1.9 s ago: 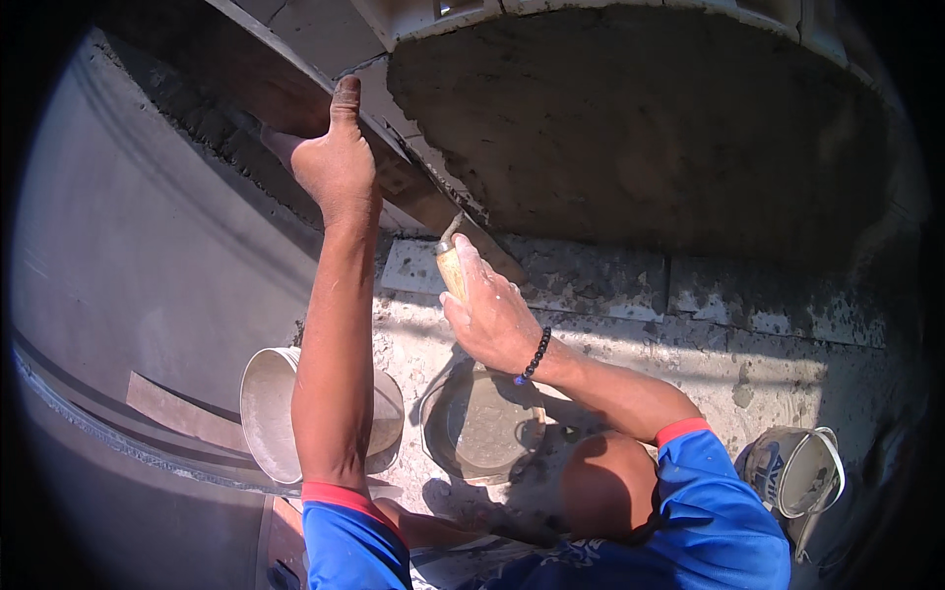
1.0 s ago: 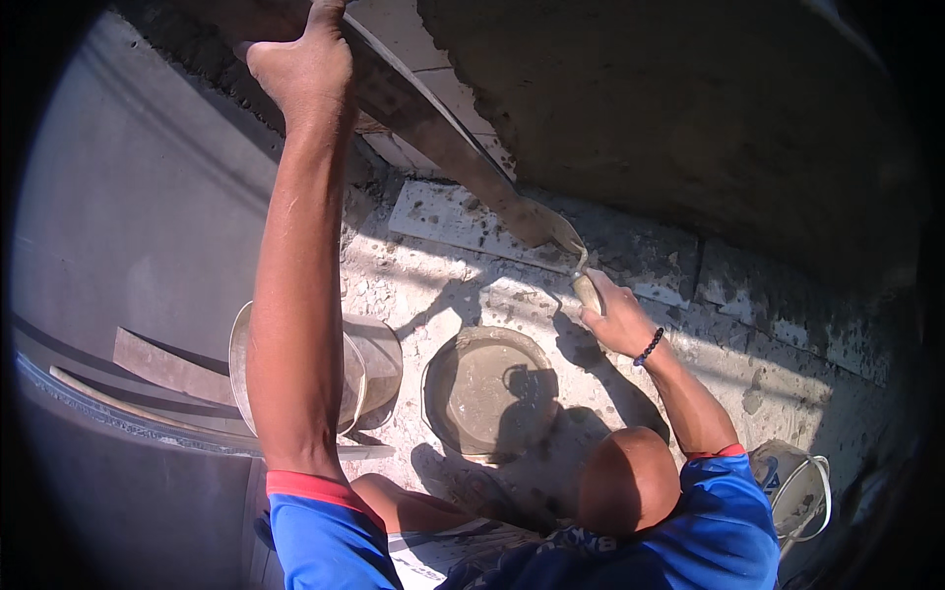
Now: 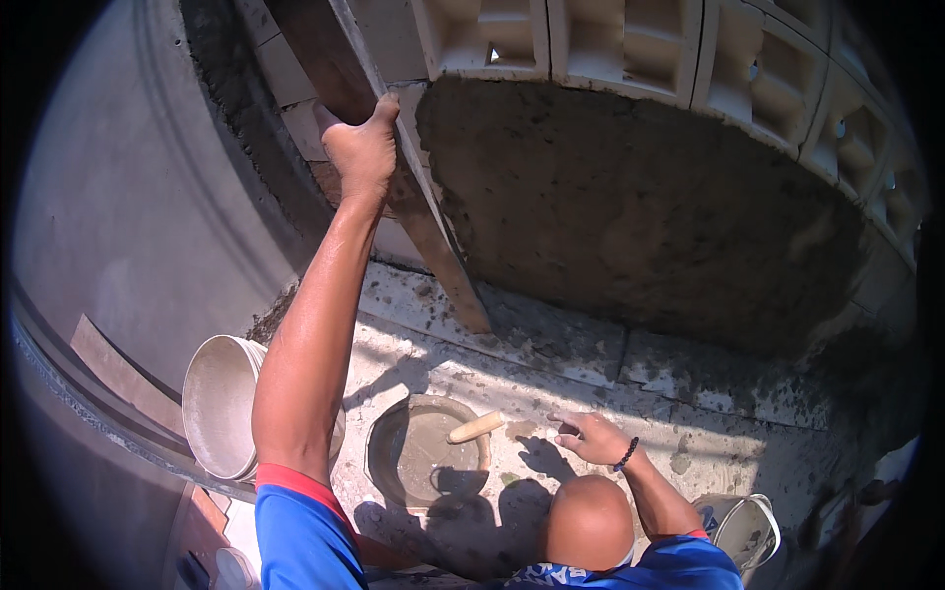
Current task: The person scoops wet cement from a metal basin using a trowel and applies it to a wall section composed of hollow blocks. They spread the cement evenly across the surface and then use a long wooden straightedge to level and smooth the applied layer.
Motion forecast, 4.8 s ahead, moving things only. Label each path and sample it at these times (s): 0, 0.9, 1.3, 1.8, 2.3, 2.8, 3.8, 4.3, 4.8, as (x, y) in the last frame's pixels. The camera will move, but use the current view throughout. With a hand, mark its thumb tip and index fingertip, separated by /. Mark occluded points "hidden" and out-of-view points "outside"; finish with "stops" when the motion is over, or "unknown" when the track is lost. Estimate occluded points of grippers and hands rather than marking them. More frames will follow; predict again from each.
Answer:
long wooden straightedge: (369, 147) (629, 93) (616, 55) (637, 38) (622, 99) (618, 142) (583, 137) (601, 101) (601, 107)
left hand: (392, 98)/(348, 94) (659, 40)/(600, 0) (647, 48)/(590, 17) (646, 39)/outside (470, 223)/(444, 196) (433, 270)/(420, 253) (577, 346)/(571, 329) (578, 228)/(602, 245) (571, 225)/(590, 230)
right hand: (557, 441)/(551, 417) (600, 173)/(630, 113) (582, 148)/(614, 121) (594, 136)/(635, 117) (601, 145)/(645, 87) (600, 141)/(648, 86) (563, 128)/(609, 67) (559, 119)/(604, 55) outside

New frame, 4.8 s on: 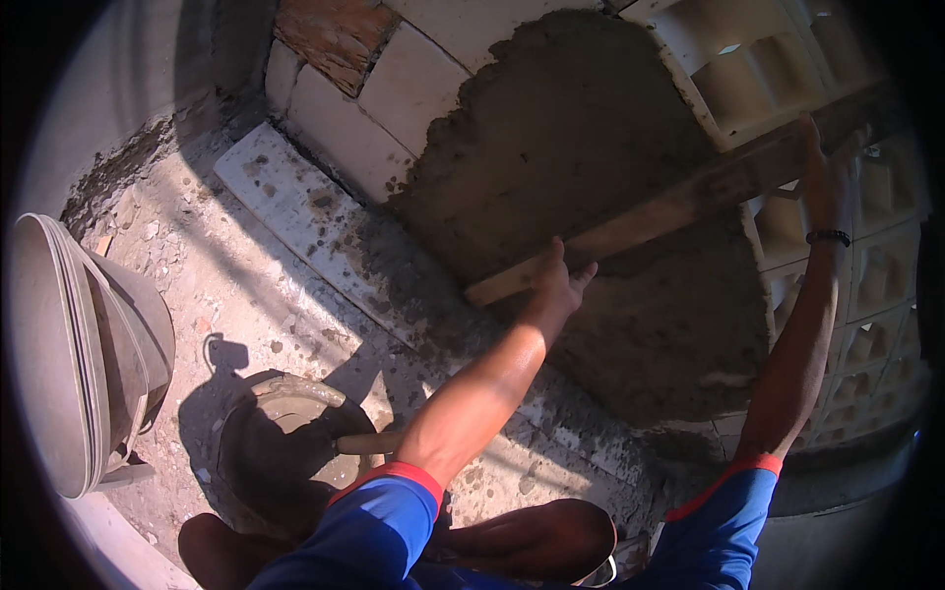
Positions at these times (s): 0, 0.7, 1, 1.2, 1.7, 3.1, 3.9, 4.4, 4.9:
long wooden straightedge: (701, 195) (661, 213) (672, 194) (695, 191) (687, 214) (671, 171) (660, 162) (647, 166) (638, 162)
left hand: (550, 237)/(555, 246) (548, 235)/(535, 261) (563, 220)/(548, 246) (543, 233)/(538, 246) (541, 250)/(543, 260) (534, 215)/(538, 229) (511, 219)/(518, 229) (512, 214)/(515, 232) (517, 200)/(518, 220)
right hand: (804, 119)/(859, 127) (826, 129)/(849, 111) (825, 119)/(862, 100) (809, 120)/(865, 132) (813, 169)/(854, 141) unknown

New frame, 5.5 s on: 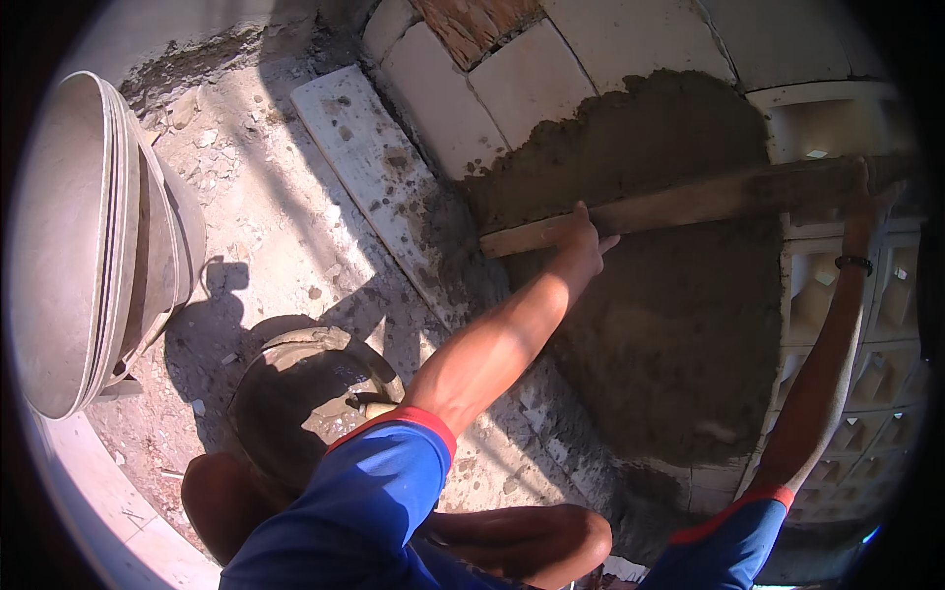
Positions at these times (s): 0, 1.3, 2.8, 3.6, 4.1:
long wooden straightedge: (716, 196) (713, 135) (674, 109) (689, 99) (663, 97)
left hand: (574, 201)/(570, 218) (552, 154)/(553, 160) (515, 193)/(502, 150) stops

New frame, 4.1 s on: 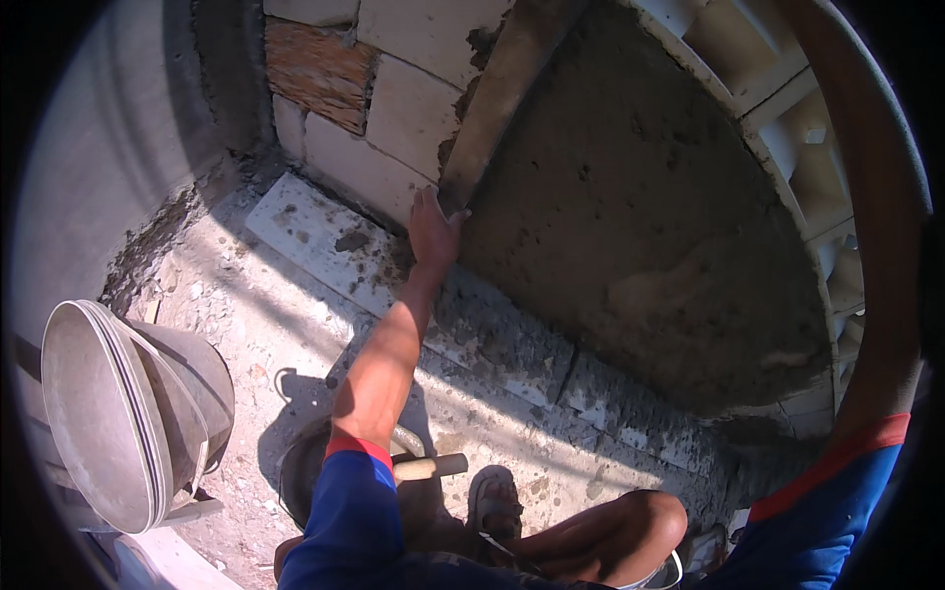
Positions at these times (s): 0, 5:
long wooden straightedge: (524, 52) (687, 132)
left hand: (465, 214)/(435, 190) (586, 267)/(559, 243)
right hand: outside (817, 43)/outside

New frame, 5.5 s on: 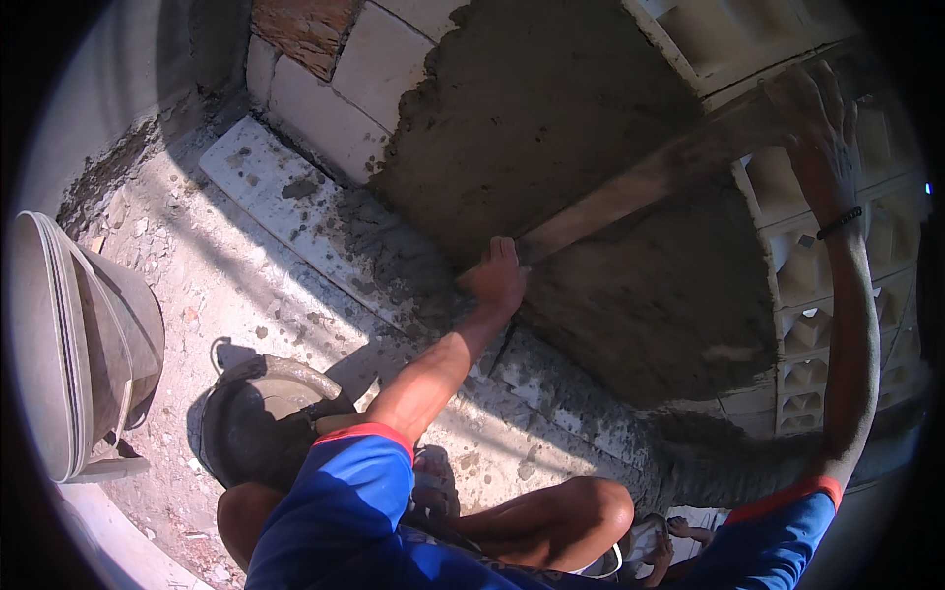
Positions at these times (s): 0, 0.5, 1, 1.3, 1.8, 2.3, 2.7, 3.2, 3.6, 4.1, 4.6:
long wooden straightedge: (672, 165) (681, 144) (673, 139) (614, 72) (635, 53) (649, 62) (667, 87) (677, 94) (691, 104) (702, 124) (707, 140)
left hand: (527, 270)/(509, 247) (532, 254)/(514, 212) (695, 138)/(689, 93) (705, 134)/(693, 82) (724, 133)/(715, 86) (743, 151)/(732, 105) (755, 174)/(746, 128) (759, 182)/(744, 135) (766, 181)/(759, 133) (775, 196)/(768, 147) (775, 208)/(773, 165)
right hand: (798, 127)/(768, 81) (754, 116)/(740, 81) (711, 211)/(746, 190) (472, 255)/(432, 259) (495, 253)/(480, 234) (501, 257)/(489, 236) (515, 263)/(502, 241) (526, 271)/(507, 249) (534, 277)/(525, 255) (540, 282)/(526, 259) (546, 288)/(535, 265)

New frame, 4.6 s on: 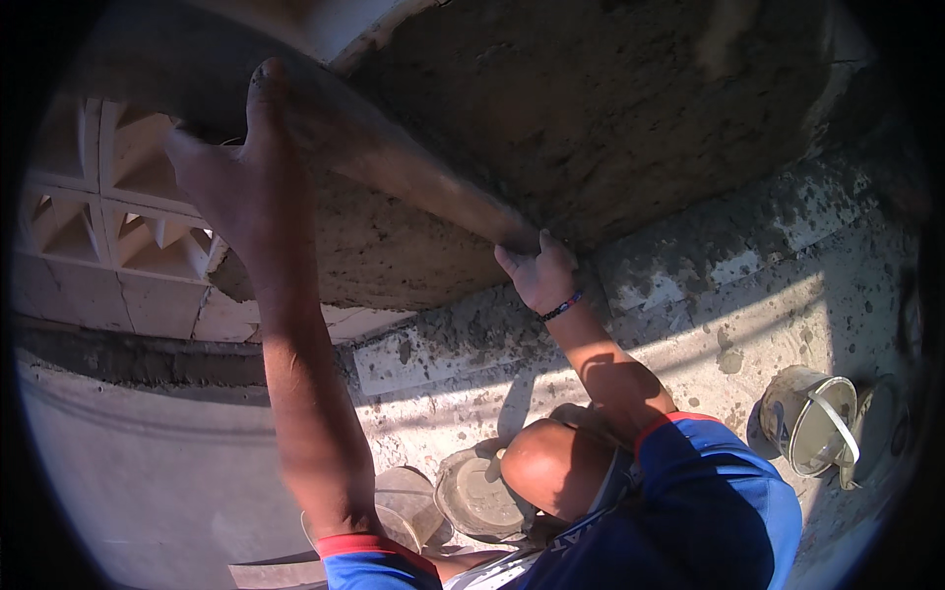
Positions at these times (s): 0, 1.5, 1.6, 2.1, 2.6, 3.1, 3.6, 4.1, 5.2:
long wooden straightedge: (295, 118) (349, 84) (370, 77) (369, 41) (309, 101) (245, 178) (268, 143) (276, 125) (232, 92)
left hand: (278, 72)/(233, 104) (260, 29)/(206, 44) (238, 12)/(200, 30) (325, 32)/(242, 82) (301, 118)/(244, 144) (270, 196)/(236, 210) (247, 152)/(209, 183) (254, 144)/(208, 174) (280, 140)/(224, 161)
right hand: (545, 229)/(518, 228) (540, 200)/(517, 193) (543, 196)/(520, 191) (555, 208)/(532, 205) (526, 235)/(504, 234) (506, 250)/(483, 254) (493, 242)/(472, 239) (502, 237)/(479, 234) (508, 234)/(486, 231)

